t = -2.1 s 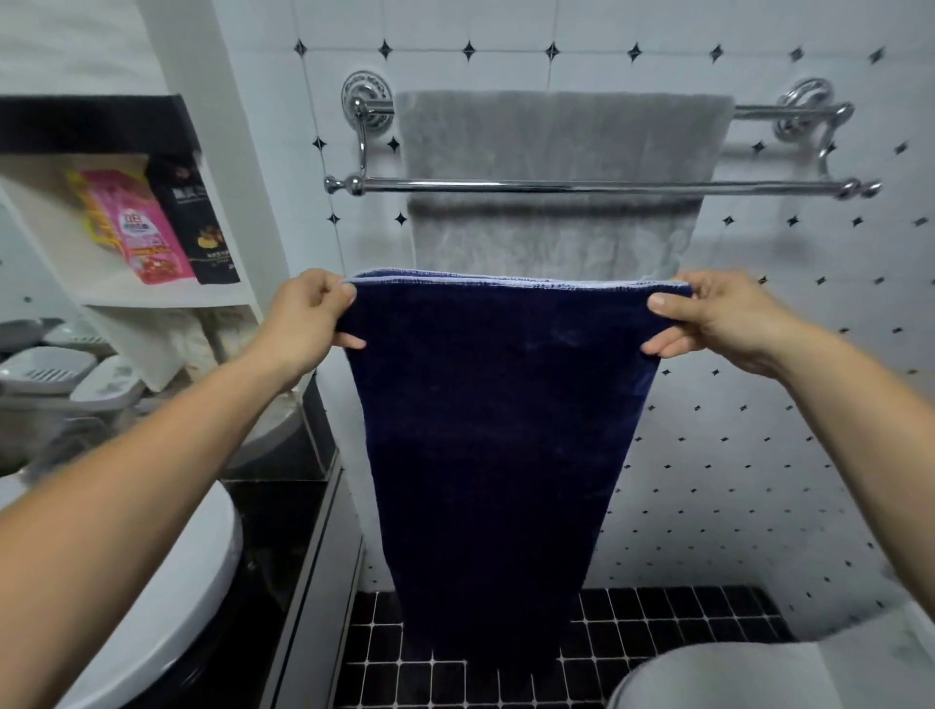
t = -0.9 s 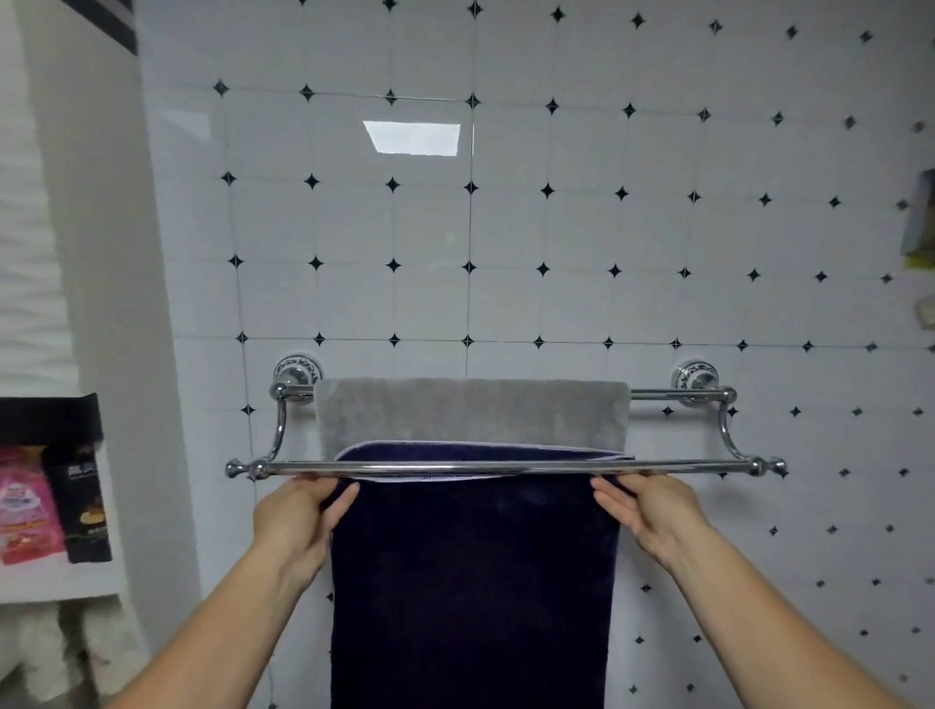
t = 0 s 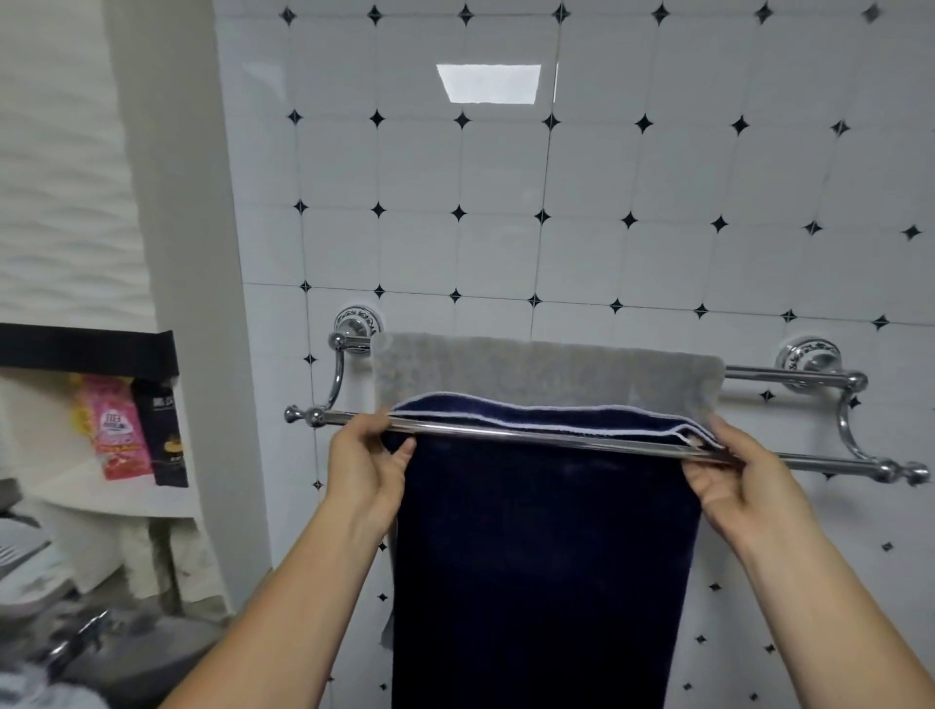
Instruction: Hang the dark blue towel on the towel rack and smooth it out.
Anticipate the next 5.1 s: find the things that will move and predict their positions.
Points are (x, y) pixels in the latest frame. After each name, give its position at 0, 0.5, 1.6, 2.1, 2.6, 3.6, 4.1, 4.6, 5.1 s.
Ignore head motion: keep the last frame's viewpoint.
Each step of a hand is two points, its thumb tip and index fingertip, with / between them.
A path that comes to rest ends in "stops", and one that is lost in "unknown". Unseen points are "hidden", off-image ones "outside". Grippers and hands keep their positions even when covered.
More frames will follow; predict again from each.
dark blue towel: (541, 563) (540, 551) (484, 550) (473, 560) (489, 571) (493, 593) (511, 618) (494, 628) (510, 612)
left hand: (399, 428)/(401, 407) (419, 391)/(396, 381) (418, 409)/(389, 403) (416, 404)/(396, 399) (440, 441)/(449, 438) (416, 554)/(403, 562) outside (379, 536)/(364, 549) (387, 466)/(382, 463)
right hand: (700, 417)/(705, 418) (714, 404)/(720, 408) (575, 422)/(582, 414) (477, 413)/(489, 425) (471, 463)/(485, 447) (617, 622)/(588, 598) outside (666, 528)/(676, 523) (673, 494)/(673, 501)

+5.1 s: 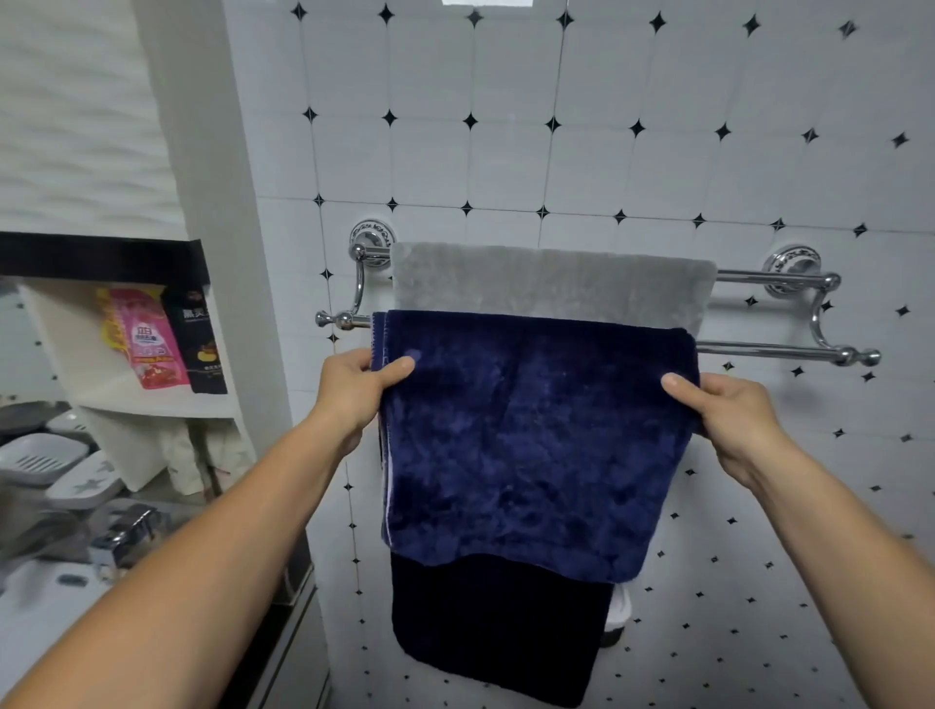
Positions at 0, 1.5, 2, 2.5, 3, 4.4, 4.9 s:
dark blue towel: (523, 475) (532, 473) (537, 480) (548, 468) (514, 463) (551, 454) (545, 476)
left hand: (413, 361)/(407, 360) (400, 316)/(395, 329) (407, 318)/(399, 333) (397, 308)/(384, 317) (387, 312)/(381, 318) (392, 330)/(389, 339) (438, 420)/(431, 421)
right hand: (663, 378)/(663, 385) (663, 355)/(652, 354) (681, 358)/(666, 351) (683, 341)/(666, 342) (685, 363)/(698, 358) (708, 358)/(734, 363) (670, 410)/(657, 388)

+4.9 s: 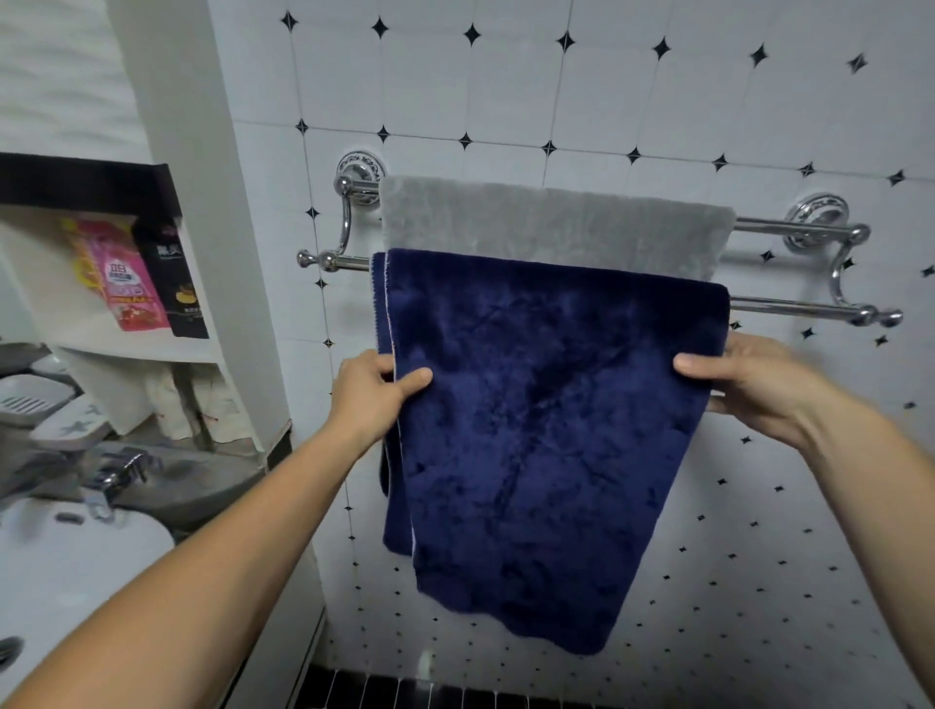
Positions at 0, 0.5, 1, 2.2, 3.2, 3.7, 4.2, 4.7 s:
dark blue towel: (538, 431) (532, 432) (529, 415) (526, 416) (524, 411) (516, 429) (514, 413) (515, 387)
left hand: (428, 371)/(421, 372) (407, 298)/(393, 324) (378, 257)/(377, 291) (389, 273)/(383, 280) (390, 271)/(376, 283) (393, 261)/(368, 232) (395, 356)/(352, 323) (430, 499)/(422, 470)
right hand: (673, 368)/(661, 344) (673, 316)/(674, 328) (691, 285)/(690, 305) (688, 323)/(699, 325) (694, 298)/(698, 318) (691, 299)/(719, 275) (641, 408)/(674, 380) (587, 553)/(590, 539)

